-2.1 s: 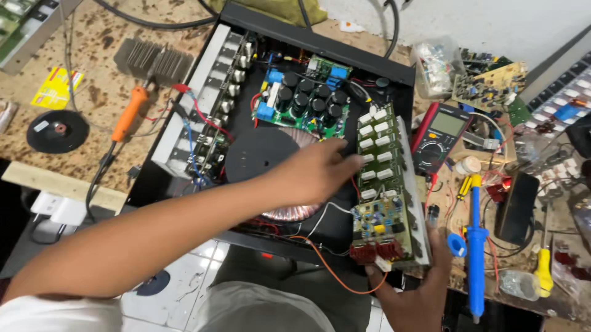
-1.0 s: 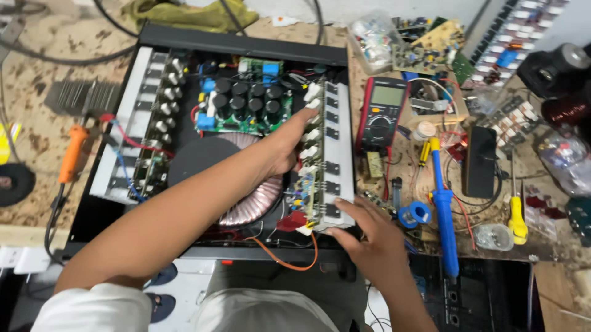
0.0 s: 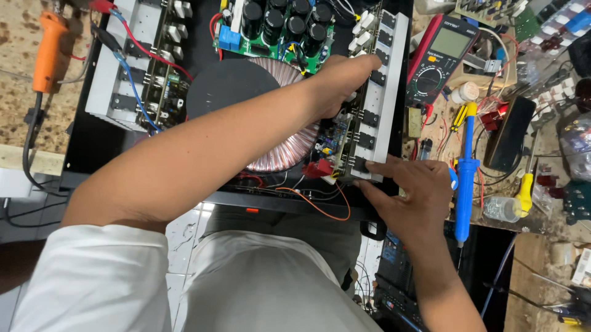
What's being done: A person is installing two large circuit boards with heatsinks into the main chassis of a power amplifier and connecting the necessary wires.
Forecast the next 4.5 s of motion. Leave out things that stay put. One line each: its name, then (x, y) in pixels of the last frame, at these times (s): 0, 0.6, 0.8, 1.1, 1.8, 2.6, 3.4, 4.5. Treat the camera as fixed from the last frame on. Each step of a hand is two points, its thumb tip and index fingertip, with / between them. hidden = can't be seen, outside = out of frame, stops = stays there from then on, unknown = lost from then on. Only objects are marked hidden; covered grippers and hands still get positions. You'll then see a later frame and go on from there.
green amplifier board with silver heatsink and small red heatsinks: (369, 100) (375, 98) (373, 97) (373, 100) (377, 103) (379, 95) (369, 83) (354, 108)
left hand: (381, 61)/(352, 64) (385, 65)/(353, 70) (384, 69)/(351, 71) (381, 71)/(341, 74) (382, 69)/(350, 66) (381, 73)/(356, 69) (383, 66)/(348, 54) (367, 97)/(350, 80)
right hand: (359, 178)/(372, 168) (363, 176)/(377, 167) (362, 180)/(375, 169) (360, 182)/(374, 172) (373, 184)/(382, 171) (376, 182)/(383, 171) (371, 172)/(376, 144) (352, 182)/(355, 165)

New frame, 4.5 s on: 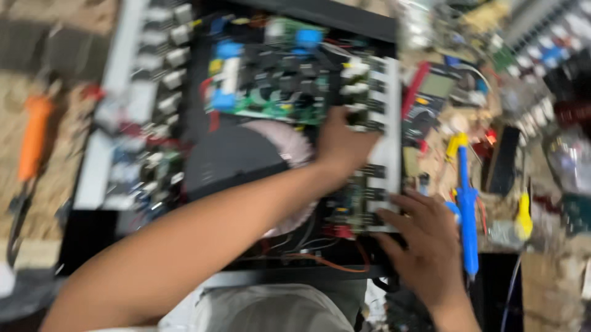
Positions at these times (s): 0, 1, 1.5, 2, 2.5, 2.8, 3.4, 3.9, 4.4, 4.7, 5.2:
green amplifier board with silver heatsink and small red heatsinks: (371, 148) (372, 119) (370, 120) (372, 118) (370, 122) (370, 125) (385, 131) (376, 129) (362, 131) (367, 134) (357, 134)
left hand: (384, 135)/(362, 114) (359, 113)/(344, 96) (350, 117)/(345, 99) (347, 120)/(342, 98) (348, 121)/(341, 101) (352, 126)/(352, 99) (363, 127)/(361, 98) (381, 117)/(358, 100) (364, 102)/(356, 101) (349, 101)/(336, 115) (380, 119)/(359, 109)
right hand: (376, 230)/(379, 213) (468, 199)/(436, 160) (505, 56)/(440, 48) (419, 34)/(408, 29) (422, 29)/(414, 29) (411, 37)/(405, 35) (428, 98)/(440, 62) (344, 211)/(416, 142) (359, 189)/(399, 140) (379, 190)/(423, 145) (369, 187)/(400, 150)

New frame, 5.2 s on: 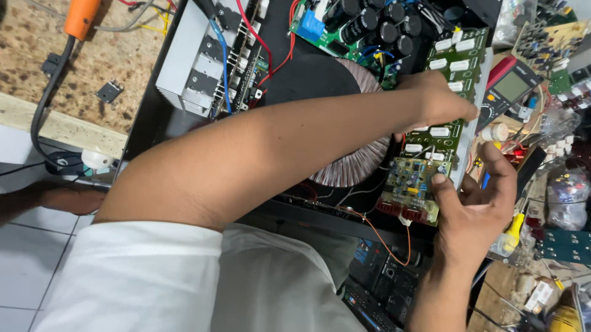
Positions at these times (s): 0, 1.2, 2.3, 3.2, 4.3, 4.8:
green amplifier board with silver heatsink and small red heatsinks: (441, 124) (454, 131) (428, 142) (429, 155) (448, 176) (448, 176)
blue solder spool: (470, 214) (470, 214) (470, 214) (470, 214) (470, 214) (454, 198)
left hand: (477, 116)/(439, 103) (490, 96)/(442, 92) (460, 128)/(414, 114) (467, 138)/(440, 100) (291, 240)/(269, 222) (300, 278)/(293, 256)
right hand: (442, 176)/(488, 150) (493, 217)/(499, 207) (462, 239)/(452, 188) (530, 271)/(524, 260) (439, 220)/(437, 208) (441, 224)/(435, 199)

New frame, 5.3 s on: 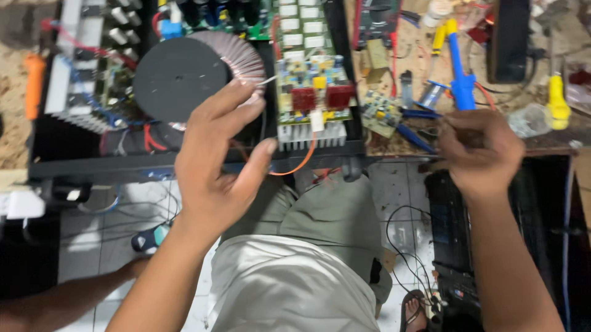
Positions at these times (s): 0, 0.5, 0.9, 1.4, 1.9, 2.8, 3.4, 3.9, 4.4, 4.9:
left hand: (269, 139)/(258, 108) (240, 201)/(242, 189) (240, 205)/(243, 195) (290, 155)/(267, 102) (331, 116)/(340, 84) (301, 132)/(283, 77) (272, 215)/(270, 188) (255, 236)/(259, 221) (334, 256)/(339, 240) (319, 265)/(328, 257)
right hand: (445, 124)/(453, 122) (421, 139)/(404, 125) (405, 131)/(395, 127) (409, 137)/(392, 129) (406, 134)/(396, 127) (405, 136)/(395, 130) (410, 130)/(401, 128) (414, 136)/(408, 134) (388, 217)/(390, 222) (342, 254)/(342, 263)

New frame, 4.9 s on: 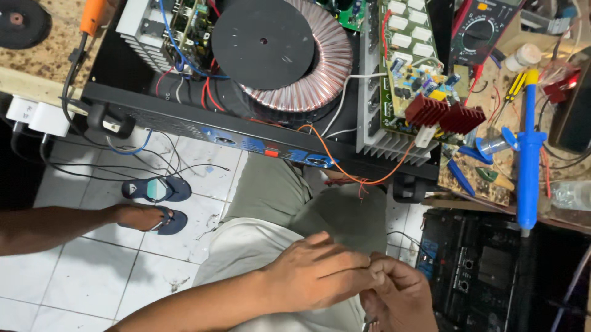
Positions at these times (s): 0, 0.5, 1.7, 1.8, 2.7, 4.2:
left hand: (363, 279)/(379, 274) (346, 266)/(350, 264) (257, 161)/(274, 163) (250, 122)/(262, 125) (257, 111)/(266, 113) (261, 113)/(268, 112)
right hand: (373, 270)/(369, 279) (372, 267)/(371, 257) (463, 261)/(460, 240) (471, 196)/(507, 243) (405, 116)/(417, 113) (450, 131)/(445, 126)

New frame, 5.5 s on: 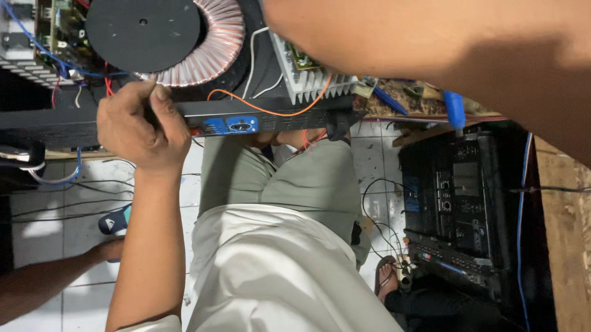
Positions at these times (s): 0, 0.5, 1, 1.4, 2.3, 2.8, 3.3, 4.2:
left hand: (153, 91)/(148, 89) (153, 92)/(156, 97) (150, 91)/(159, 98) (153, 98)/(155, 93) (156, 99)/(153, 93) (157, 97)/(153, 89) (140, 101)/(143, 92) (277, 163)/(282, 147)

